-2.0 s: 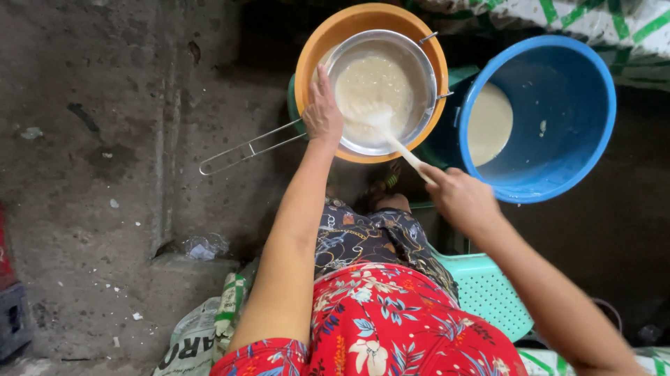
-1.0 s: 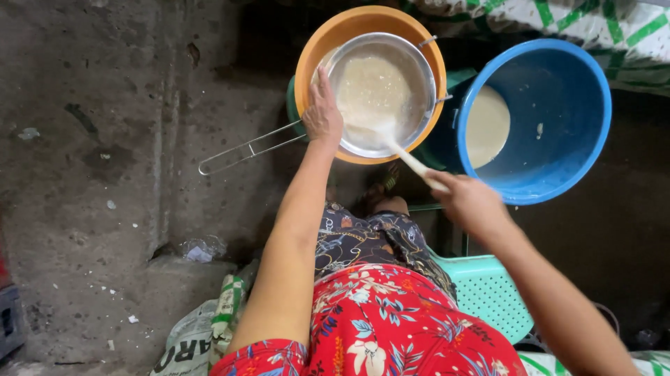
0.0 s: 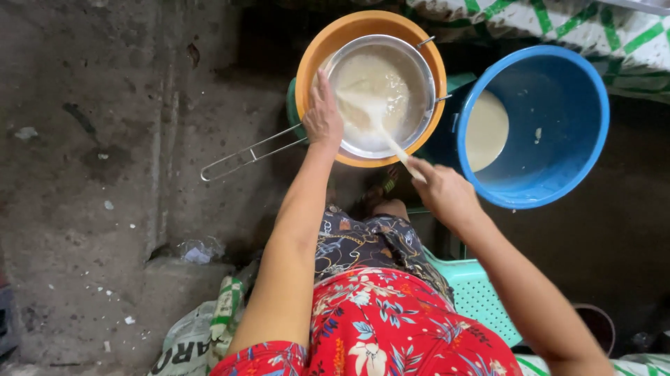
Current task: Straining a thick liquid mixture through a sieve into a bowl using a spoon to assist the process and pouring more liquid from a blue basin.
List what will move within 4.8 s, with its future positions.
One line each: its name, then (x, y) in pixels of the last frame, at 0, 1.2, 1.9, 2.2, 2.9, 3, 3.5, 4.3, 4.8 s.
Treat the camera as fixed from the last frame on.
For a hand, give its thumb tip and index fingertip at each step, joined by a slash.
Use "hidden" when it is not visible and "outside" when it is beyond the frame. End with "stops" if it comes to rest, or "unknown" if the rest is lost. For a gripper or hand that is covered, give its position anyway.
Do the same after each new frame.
white slotted spoon: (388, 139) (411, 131) (396, 137) (396, 136) (386, 146) (410, 149) (394, 145) (413, 137) (405, 156)
right hand: (422, 181)/(417, 159) (441, 174)/(436, 161) (427, 181)/(419, 163) (425, 179)/(420, 161) (425, 191)/(417, 170) (440, 195)/(431, 174) (423, 183)/(419, 163) (441, 178)/(433, 159) (443, 196)/(437, 179)

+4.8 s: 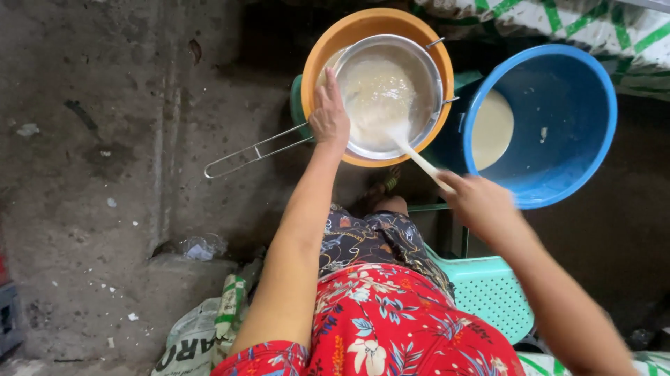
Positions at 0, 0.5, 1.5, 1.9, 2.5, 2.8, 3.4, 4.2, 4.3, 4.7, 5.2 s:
white slotted spoon: (409, 151) (405, 153) (410, 150) (417, 134) (418, 140) (422, 153) (406, 134) (422, 135) (405, 136) (385, 147) (351, 147)
right hand: (448, 192)/(442, 175) (444, 195)/(434, 175) (442, 191)/(436, 172) (447, 179)/(441, 161) (448, 186)/(443, 166) (462, 198)/(455, 179) (440, 180)/(432, 161) (452, 184)/(446, 169) (433, 183)/(428, 163) (397, 203)/(397, 174) (371, 208)/(370, 177)

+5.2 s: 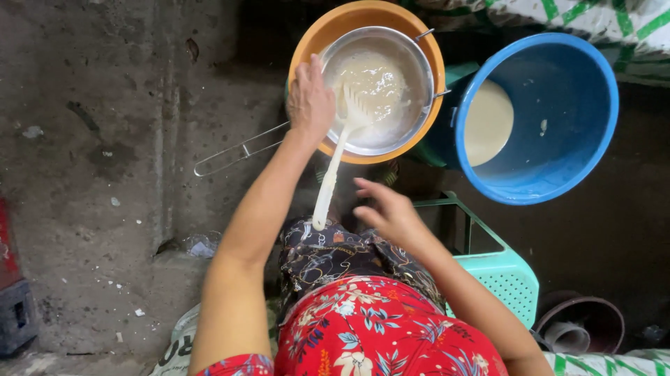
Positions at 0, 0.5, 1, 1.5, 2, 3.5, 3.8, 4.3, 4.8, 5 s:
blue plastic basin: (536, 118) (534, 118) (542, 117) (605, 115) (549, 92) (529, 89) (531, 99) (564, 115) (549, 125) (539, 125)
left hand: (327, 90)/(314, 55) (459, 144)/(447, 135) (466, 144)/(453, 136) (468, 173)/(457, 166) (422, 166)/(419, 156) (414, 166)/(411, 165) (414, 165)/(412, 160) (439, 159)/(429, 147) (468, 148)/(450, 130) (469, 144)/(449, 123)
right hand: (361, 211)/(360, 179) (581, 172)/(598, 173) (583, 167)/(593, 171) outside outside (581, 132)/(593, 140) (637, 133)/(640, 150) (651, 168)/(660, 179) (584, 185)/(585, 190) (566, 183)/(565, 188)

